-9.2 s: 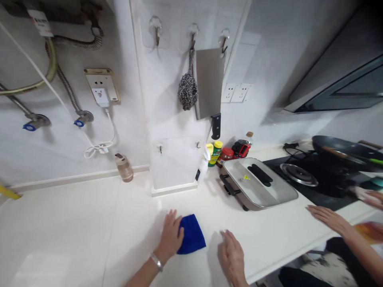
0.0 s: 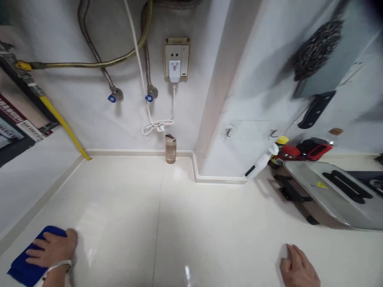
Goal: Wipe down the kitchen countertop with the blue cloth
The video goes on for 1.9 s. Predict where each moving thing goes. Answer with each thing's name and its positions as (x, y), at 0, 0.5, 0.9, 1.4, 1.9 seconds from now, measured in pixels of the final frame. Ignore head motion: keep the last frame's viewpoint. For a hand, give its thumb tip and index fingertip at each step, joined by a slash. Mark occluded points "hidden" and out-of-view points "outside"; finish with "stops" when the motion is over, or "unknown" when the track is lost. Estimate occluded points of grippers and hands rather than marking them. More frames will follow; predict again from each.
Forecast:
blue cloth: (36, 255) (155, 191) (247, 243) (214, 252) (259, 271)
left hand: (65, 229)/(45, 236) (169, 193)/(161, 183) (263, 278)/(267, 247) (217, 281)/(235, 273) outside

